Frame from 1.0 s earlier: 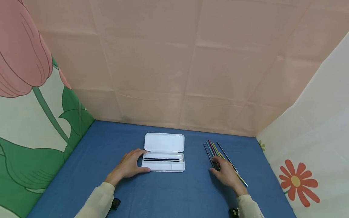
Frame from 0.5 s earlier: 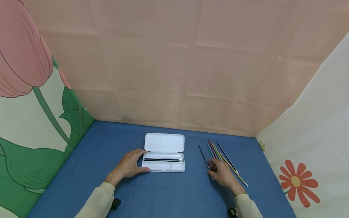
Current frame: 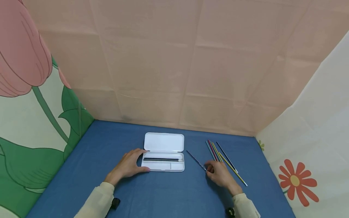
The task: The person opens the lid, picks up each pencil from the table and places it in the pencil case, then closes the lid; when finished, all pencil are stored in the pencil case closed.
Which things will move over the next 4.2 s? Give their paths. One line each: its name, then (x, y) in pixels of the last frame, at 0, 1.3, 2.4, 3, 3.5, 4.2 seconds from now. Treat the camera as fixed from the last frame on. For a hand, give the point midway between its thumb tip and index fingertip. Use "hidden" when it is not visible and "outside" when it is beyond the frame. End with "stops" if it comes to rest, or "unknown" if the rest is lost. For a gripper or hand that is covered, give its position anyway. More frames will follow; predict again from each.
dark blue pencil: (199, 163) (185, 159) (163, 155) stops
right hand: (203, 169) (192, 161) (170, 155) stops

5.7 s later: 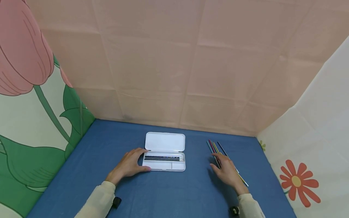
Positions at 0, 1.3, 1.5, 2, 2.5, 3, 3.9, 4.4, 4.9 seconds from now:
light teal pencil: (214, 157) (210, 158) (206, 160) (203, 159) (200, 156) (190, 155) (174, 155) (168, 155) (165, 154)
right hand: (209, 159) (210, 163) (208, 164) (207, 163) (204, 161) (196, 159) (181, 158) (174, 157) (171, 156)

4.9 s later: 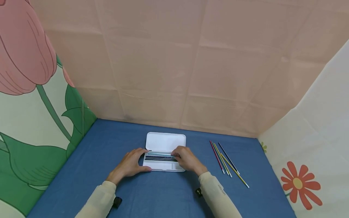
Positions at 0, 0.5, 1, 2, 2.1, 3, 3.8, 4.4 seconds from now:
right hand: (171, 156) (169, 155) (168, 156) (176, 156) (177, 156) (205, 160) (214, 160) (212, 162)

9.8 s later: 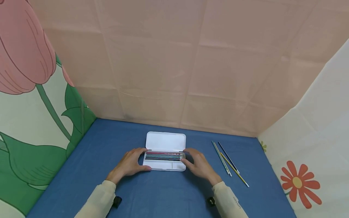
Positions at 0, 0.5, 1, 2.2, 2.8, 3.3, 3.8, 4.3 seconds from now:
light teal pencil: (220, 158) (220, 158) (220, 158) (216, 159) (206, 162) (200, 158) (183, 157) (170, 156)
right hand: (180, 155) (198, 159) (212, 160) (215, 163) (211, 165) (206, 163) (192, 161) (179, 160)

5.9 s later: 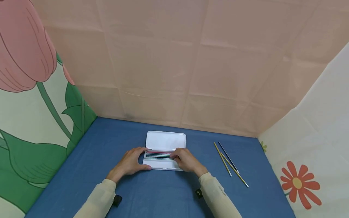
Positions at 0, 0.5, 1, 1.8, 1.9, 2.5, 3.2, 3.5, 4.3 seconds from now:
yellow pencil: (222, 159) (222, 159) (222, 159) (222, 159) (222, 159) (222, 159) (222, 159) (220, 160) (213, 157)
right hand: (171, 158) (171, 159) (181, 158) (202, 159) (204, 159) (217, 162) stops

